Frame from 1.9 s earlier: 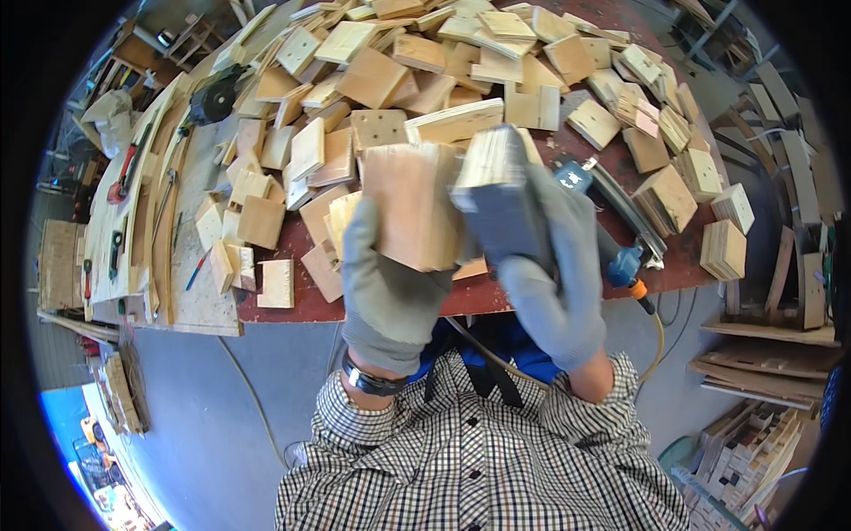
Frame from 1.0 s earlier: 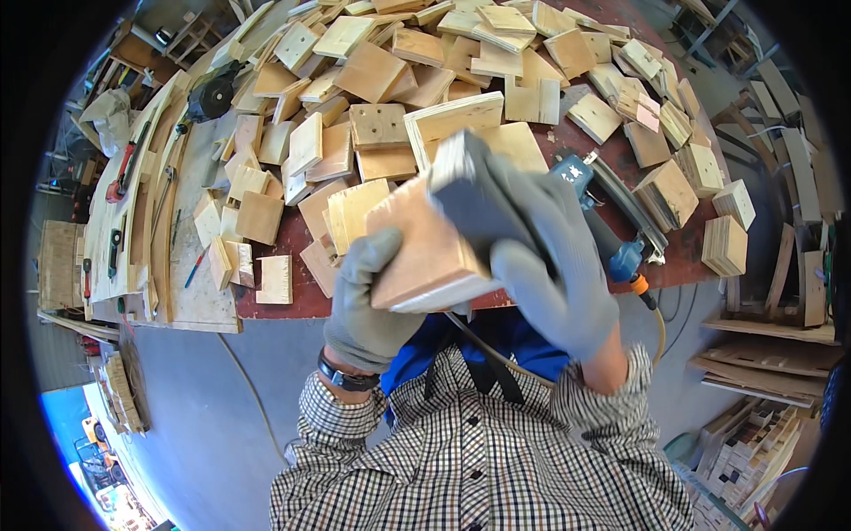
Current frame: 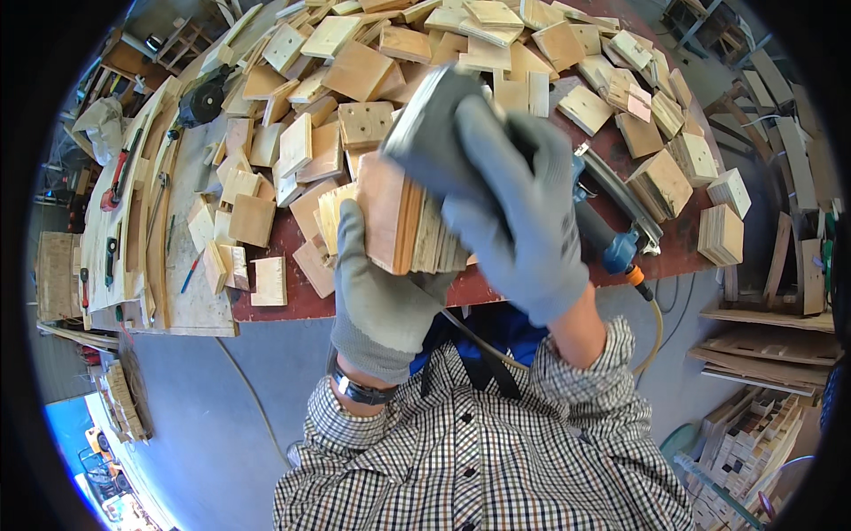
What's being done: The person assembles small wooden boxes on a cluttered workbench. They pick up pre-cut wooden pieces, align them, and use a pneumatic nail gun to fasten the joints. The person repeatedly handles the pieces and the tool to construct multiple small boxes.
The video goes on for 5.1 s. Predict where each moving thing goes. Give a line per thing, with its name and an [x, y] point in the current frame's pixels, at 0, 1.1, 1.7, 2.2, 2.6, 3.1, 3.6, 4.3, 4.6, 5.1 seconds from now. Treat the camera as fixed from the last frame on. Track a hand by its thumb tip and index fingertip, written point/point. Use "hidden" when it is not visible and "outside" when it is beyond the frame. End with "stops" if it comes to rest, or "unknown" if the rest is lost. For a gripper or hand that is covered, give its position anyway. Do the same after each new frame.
thick layered plywood block: [410, 216] [408, 225] [361, 232] [363, 235] [390, 235] [459, 258] [500, 274] [758, 254] [779, 255] [762, 249]
dark sanding block: [445, 143] [462, 163] [421, 149] [730, 209] [679, 228] [685, 240] stops
left hand: [344, 212]/[404, 186] [328, 226]/[404, 196] [326, 218]/[378, 184] [296, 238]/[366, 216] [392, 262]/[361, 215] [449, 264]/[431, 203] [515, 302]/[479, 190] [414, 256]/[424, 201] [398, 255]/[403, 199] [391, 264]/[399, 210]
right hand: [456, 205]/[476, 118] [488, 194]/[468, 128] [409, 224]/[412, 136] [701, 227]/[747, 203] [669, 231]/[693, 227] [610, 284]/[641, 220] [534, 318]/[529, 256] [749, 263]/[799, 256] [778, 253]/[804, 272] [767, 243]/[790, 256]

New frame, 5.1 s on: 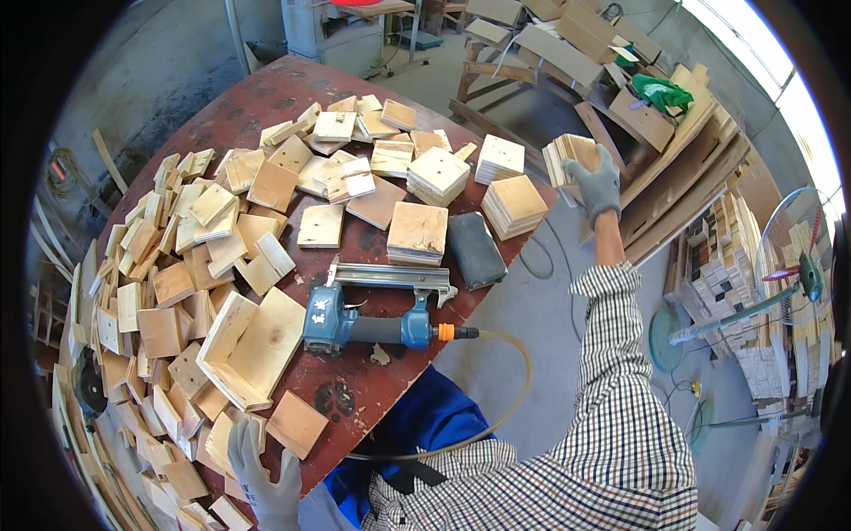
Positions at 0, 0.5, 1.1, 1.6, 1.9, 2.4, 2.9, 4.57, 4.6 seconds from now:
thick layered plywood block: [570, 163] [510, 131] [482, 140] [503, 138] [500, 144] stops
yellowish plywood square: [226, 439] [226, 439] [226, 439] [226, 439] [226, 439] [226, 439] [226, 439] [265, 433] [257, 380]
left hand: [280, 459]/[252, 424] [278, 462]/[251, 425] [323, 461]/[279, 430] [319, 463]/[288, 438] [318, 462]/[289, 439] [315, 459]/[288, 435] [269, 476]/[217, 460] [301, 445]/[226, 423] [295, 440]/[222, 422]
right hand: [563, 161]/[596, 143] [513, 147]/[514, 107] [450, 126]/[442, 104] [462, 112]/[452, 93] [429, 259]/[420, 197] [426, 239]/[408, 191] [405, 350]/[389, 300] [271, 396]/[280, 378] [273, 373]/[285, 359]

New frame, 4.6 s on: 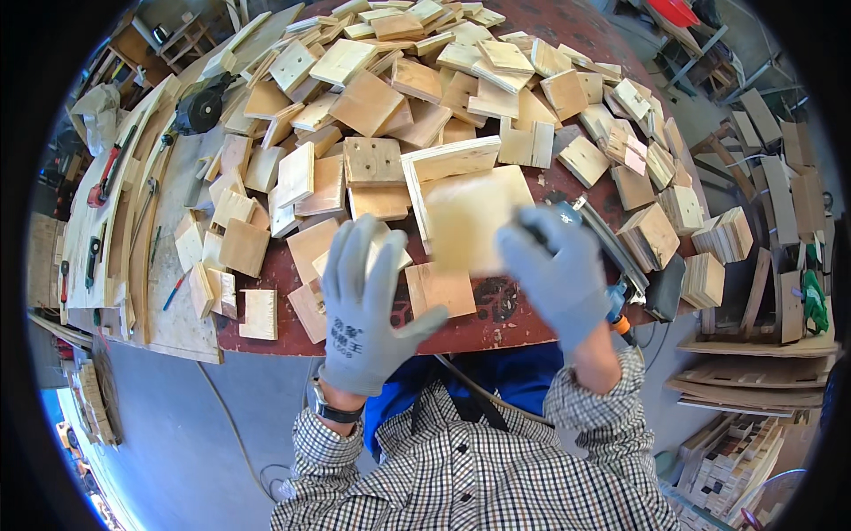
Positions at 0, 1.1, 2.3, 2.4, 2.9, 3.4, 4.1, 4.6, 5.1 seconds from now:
yellowish plywood square: [472, 226] [447, 204] [439, 204] stops
orange-brown plywood square: [441, 289] [441, 289] [459, 197] [465, 200] [458, 205] [450, 199] [472, 190] [436, 307] [434, 308]
pale plywood square with holes: [327, 263] [327, 263] [327, 263] [327, 263] [327, 263] [327, 263] [349, 269] [294, 262] [255, 270]
left hand: [435, 305]/[395, 232] [437, 327]/[423, 285] [433, 253]/[395, 192] [435, 254]/[399, 194] [437, 242]/[401, 193] [434, 237]/[402, 191] [363, 307]/[316, 249] [315, 290]/[262, 245] [281, 282]/[231, 268]
right hand: [503, 234]/[510, 232] [460, 201]/[475, 201] [487, 184]/[486, 183] [486, 176]/[474, 170] [472, 249]/[488, 186] [507, 213]/[509, 158] [500, 222]/[502, 188] [463, 336]/[462, 305] [449, 298]/[454, 267]

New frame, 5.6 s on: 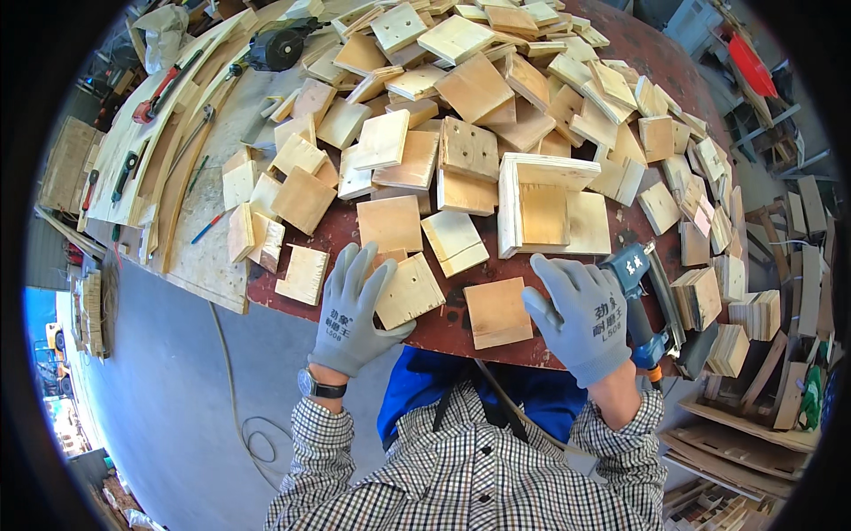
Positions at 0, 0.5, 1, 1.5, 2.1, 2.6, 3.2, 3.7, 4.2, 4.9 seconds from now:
pale plywood square with holes: [408, 291] [308, 219] [314, 224] [415, 264] [404, 268] stops
chipped brown plywood square: [391, 262] [297, 192] [301, 197] [318, 245] stops
smooth tan plywood square: [475, 89] [475, 89] [475, 89] [475, 89] [467, 90] [553, 183] [534, 214] [535, 210] [540, 209] [541, 214]
thick tan plywood square: hidden hidden hidden hidden hidden [487, 103] [487, 103] [487, 103] [487, 103] [458, 107]
left hand: [403, 322]/[388, 260] [333, 244]/[284, 216] [346, 248]/[291, 219] [419, 258]/[395, 200] [465, 95]/[450, 55] [538, 191]/[514, 158] [513, 258]/[504, 190] [509, 247]/[505, 216] [514, 253]/[511, 216] [516, 254]/[521, 212]
right hand: [529, 295]/[543, 264] [531, 310]/[541, 279] [530, 316]/[539, 290] [541, 309]/[553, 281] [559, 336]/[575, 304] [580, 216]/[593, 188] [556, 217]/[566, 223] [546, 247]/[562, 220] [546, 249]/[574, 207] [478, 104]/[494, 99]

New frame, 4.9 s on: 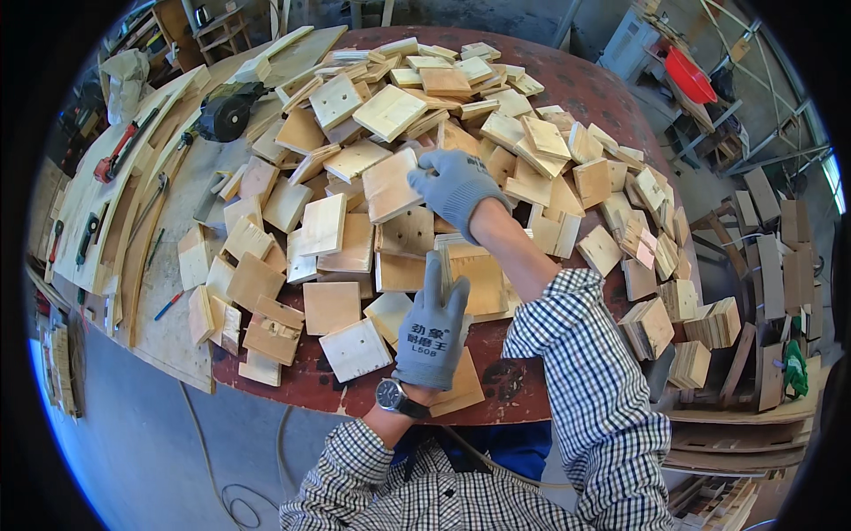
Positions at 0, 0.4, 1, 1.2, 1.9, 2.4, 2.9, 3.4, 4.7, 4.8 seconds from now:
orange-grained plywood square: [459, 139] [477, 147] [494, 288] [495, 290] [464, 165] [458, 175] stops
cream plywood square: [390, 112] [390, 112] [390, 112] [390, 112] [390, 112] [386, 110] [520, 211] [482, 286] stops
left hand: [462, 320]/[462, 282] [469, 321]/[471, 286] [457, 323]/[448, 265] [456, 318]/[452, 263] [454, 323]/[450, 273] [456, 328]/[455, 276] [456, 323]/[452, 270] [453, 323]/[447, 267] [444, 320]/[447, 282] [452, 323]/[465, 287]
right hand: [414, 179]/[431, 169] [465, 135]/[474, 126] [528, 285]/[525, 279] [529, 274]/[520, 274] [486, 174]/[486, 183] [381, 141]/[415, 85] [547, 258]/[543, 183] [503, 321]/[520, 270] [599, 336]/[614, 316] [577, 368]/[603, 338]

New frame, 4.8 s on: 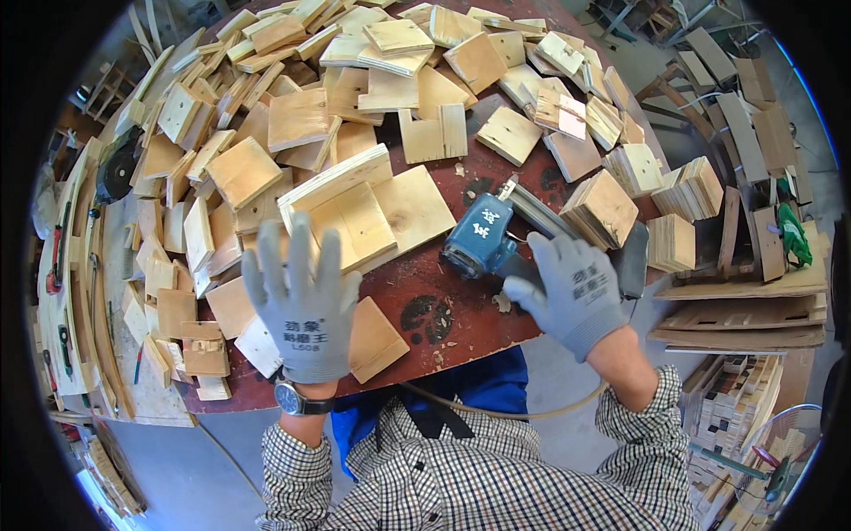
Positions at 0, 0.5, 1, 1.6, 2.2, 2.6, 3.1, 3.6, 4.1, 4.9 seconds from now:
blue pneumatic nail gun: [513, 248] [513, 235] [391, 191] [390, 183] [390, 172] [389, 190] [383, 219] [359, 241] [333, 226] [476, 274]
cream plywood square: [351, 227] [346, 223] [351, 222] [353, 226] [353, 228] [356, 227] [322, 237] stops
left hand: [345, 277]/[332, 237] [344, 266]/[335, 236] [349, 257]/[346, 234] [351, 255]/[351, 234] [354, 257]/[355, 238] [351, 251]/[352, 236] [361, 264]/[291, 221] [360, 268]/[301, 229] [366, 264]/[310, 228] [369, 265]/[304, 225]
right hand: [512, 283]/[534, 238] [507, 273]/[521, 220] [429, 212]/[438, 212] [412, 203]/[426, 199] [407, 195]/[422, 192] [395, 192]/[418, 195] [403, 229]/[419, 201] [380, 262]/[397, 238] [365, 255]/[391, 250] [506, 294]/[509, 239]

